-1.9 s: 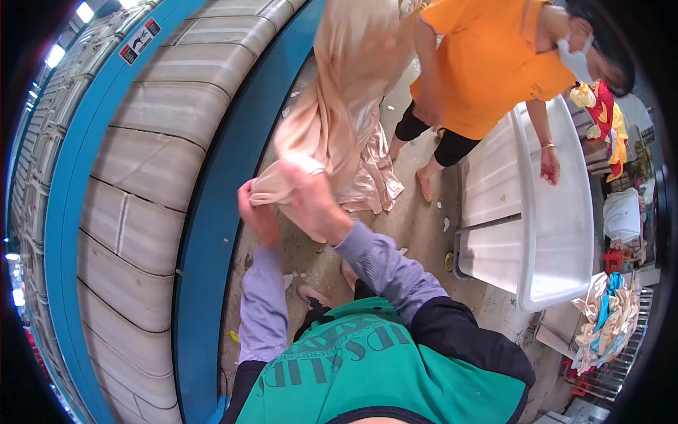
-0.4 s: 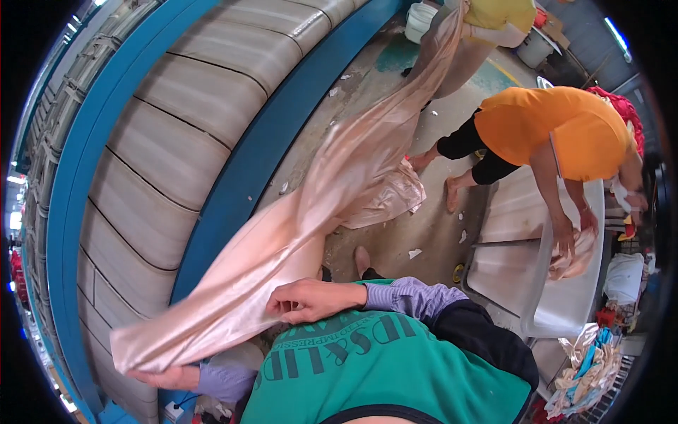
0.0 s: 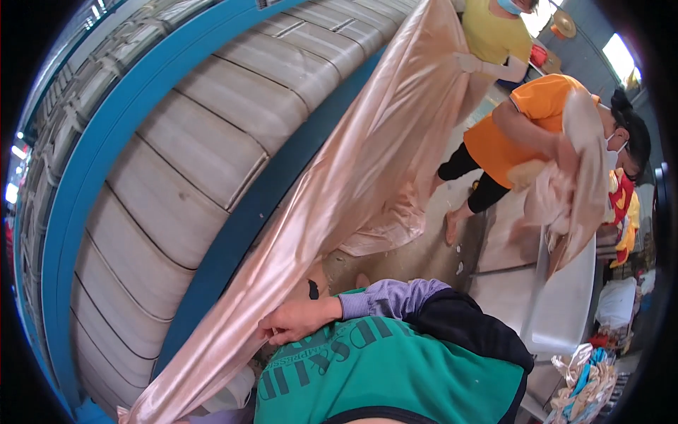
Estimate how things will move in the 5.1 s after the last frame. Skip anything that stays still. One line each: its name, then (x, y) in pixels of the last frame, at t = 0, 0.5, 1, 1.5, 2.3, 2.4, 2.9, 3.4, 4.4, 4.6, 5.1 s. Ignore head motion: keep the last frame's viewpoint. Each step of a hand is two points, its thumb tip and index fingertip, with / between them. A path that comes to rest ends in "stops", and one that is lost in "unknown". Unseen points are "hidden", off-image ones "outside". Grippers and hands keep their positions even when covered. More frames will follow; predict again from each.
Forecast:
peach satin tablecloth: (339, 191) (258, 159) (202, 163) (226, 154) (258, 136) (255, 142) (275, 154) (361, 103) (361, 103) (361, 103) hidden
peach satin tablecloth: (567, 185) (567, 185) (567, 185) (567, 185) (567, 185) (567, 185) (567, 185) (567, 185) (508, 217) (524, 218) (505, 199)
left hand: (134, 401)/(125, 389) (79, 329)/(72, 327) (81, 281)/(74, 279) (235, 290)/(221, 277) (225, 290)/(217, 280) (230, 288)/(230, 280) (135, 298)/(128, 288) (285, 262)/(284, 252) (428, 293)/(419, 240) (389, 237)/(388, 209) (344, 157)/(341, 150)
right hand: (275, 344)/(265, 338) (247, 333)/(238, 329) (214, 226)/(205, 189) (149, 176)/(155, 144) (346, 280)/(348, 276) (343, 276)/(345, 271) (411, 310)/(411, 322) (440, 303)/(455, 306) (381, 253)/(374, 236) (354, 280)/(342, 286) (373, 289)/(366, 288)

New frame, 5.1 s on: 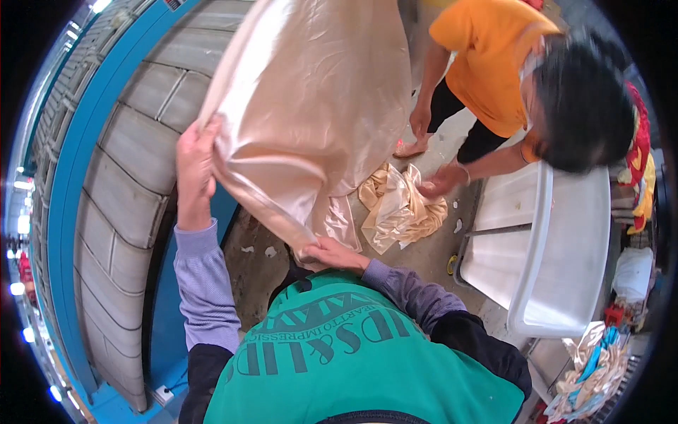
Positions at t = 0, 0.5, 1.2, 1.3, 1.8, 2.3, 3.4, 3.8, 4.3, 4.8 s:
peach satin tablecloth: (312, 117) (307, 122) (111, 159) (133, 147) (155, 127) (122, 146) (178, 76) (178, 76) (178, 76) hidden
champagne satin tablecloth: (403, 207) (403, 207) (403, 207) (403, 207) (403, 207) (403, 207) (403, 207) (414, 99) (346, 114) (281, 111)
left hand: (216, 122)/(221, 115) (309, 262)/(288, 218) (123, 267)/(120, 257) (114, 244)/(113, 235) (182, 261)/(186, 253) (189, 230)/(194, 225) (217, 226)/(219, 217) (228, 230)/(229, 219) (297, 212)/(266, 138) (196, 137)/(212, 124)
right hand: (303, 253)/(301, 251) (288, 197)/(285, 203) (117, 223)/(123, 221) (115, 221)/(120, 213) (123, 198)/(123, 167) (163, 229)/(149, 214) (476, 233)/(490, 247) (487, 170)/(503, 164) (255, 180)/(255, 161) (328, 172)/(351, 156)

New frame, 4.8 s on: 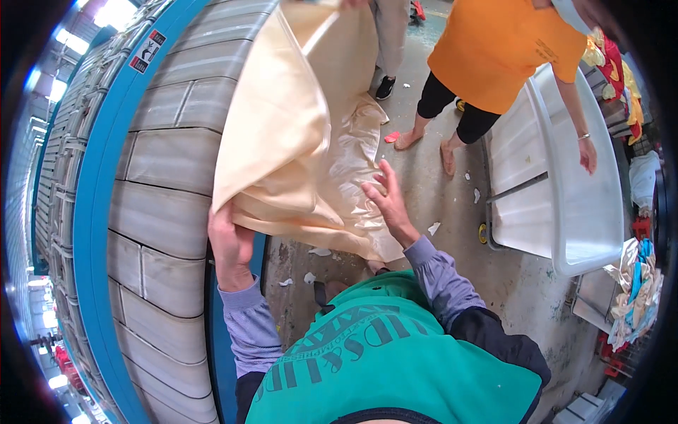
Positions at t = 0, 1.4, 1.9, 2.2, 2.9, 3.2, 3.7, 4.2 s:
champagne satin tablecloth: (302, 143) (196, 146) (178, 153) (205, 148) stops
left hand: (226, 193)/(236, 176) (285, 254)/(277, 237) (240, 249)/(234, 242) (253, 250)/(258, 249) (277, 294)/(273, 287) (274, 284)/(271, 277) (294, 278)/(289, 268) (302, 275)/(297, 266)
right hand: (362, 188)/(375, 166) (187, 297)/(201, 297) (170, 277)/(153, 243) (151, 258)/(145, 227) (356, 255)/(360, 245) (383, 243)/(388, 240) (394, 229)/(396, 221) (450, 215)/(452, 210)

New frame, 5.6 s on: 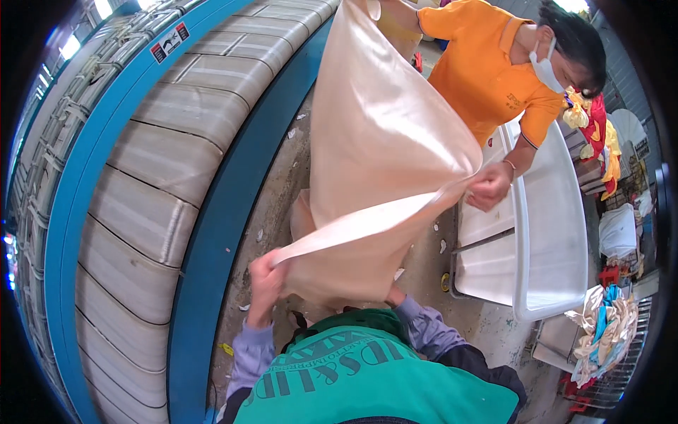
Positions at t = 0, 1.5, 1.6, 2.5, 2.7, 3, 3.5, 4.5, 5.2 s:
pink-peach tablecloth: (376, 170) (154, 245) (154, 249) (193, 182) (180, 187) (188, 197) (211, 183) stops
pale pink satin tablecloth: hidden hidden hidden (532, 218) (532, 218) (532, 218) (532, 218) (503, 159) (395, 151)
left hand: (288, 254)/(292, 256) (111, 407)/(111, 401) (109, 400)/(109, 396) (205, 358)/(189, 348) (201, 336)/(198, 329) (183, 375)/(183, 367) (143, 353)/(138, 346) (338, 260)/(336, 243) (307, 197)/(308, 199)
right hand: (352, 280)/(351, 260) (231, 321)/(231, 316) (229, 322)/(228, 317) (114, 275)/(107, 246) (129, 315)/(112, 297) (253, 289)/(250, 276) (408, 262)/(413, 261) (399, 210)/(400, 205) (319, 264)/(323, 262)

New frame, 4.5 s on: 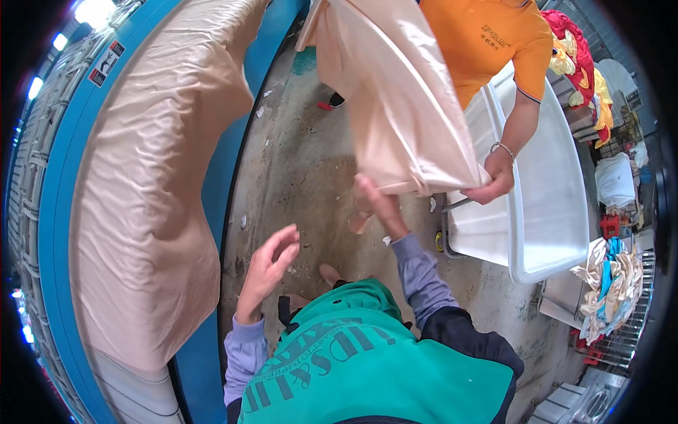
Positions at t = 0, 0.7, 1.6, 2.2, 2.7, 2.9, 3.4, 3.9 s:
pale pink satin tablecloth: (397, 106) (276, 135) (154, 143) (98, 212) (173, 177) (148, 187) (143, 179) (161, 164)
left hand: (294, 248)/(292, 228) (258, 184)/(261, 185) (254, 262)/(251, 261) (204, 322)/(204, 321) (115, 307)/(110, 305) (183, 324)/(176, 314) (191, 276)/(193, 270) (157, 283)/(161, 276)
right hand: (361, 180)/(364, 173) (283, 251)/(289, 247) (301, 167)/(280, 145) (192, 280)/(188, 269) (148, 288)/(129, 261) (133, 280)/(120, 244) (135, 263)/(123, 243) (336, 257)/(341, 248)

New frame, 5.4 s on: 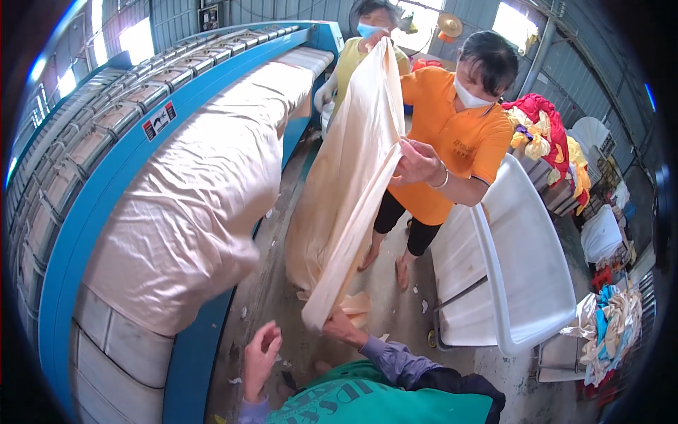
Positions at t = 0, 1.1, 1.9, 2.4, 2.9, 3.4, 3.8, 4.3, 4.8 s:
cream tablecloth: (344, 180) (323, 252) (165, 303) (172, 278) (167, 273) (169, 287) (196, 271) (211, 253) (211, 253)
pale pink satin tablecloth: hidden hidden hidden (368, 239) (368, 239) (368, 239) (368, 239) (374, 254) (338, 247)
left hand: (281, 339)/(272, 324) (282, 308)/(280, 304) (207, 403)/(206, 403) (107, 362)/(108, 367) (212, 355)/(207, 350) (202, 354)/(200, 356) (155, 400)/(147, 396) (317, 289)/(311, 281) (252, 320)/(254, 324)
right hand: (318, 317)/(313, 305) (351, 224)/(344, 225) (199, 322)/(216, 309) (154, 340)/(140, 308) (104, 322)/(100, 291) (263, 354)/(260, 346) (413, 349)/(416, 352) (360, 304)/(363, 293) (371, 277)/(347, 268)

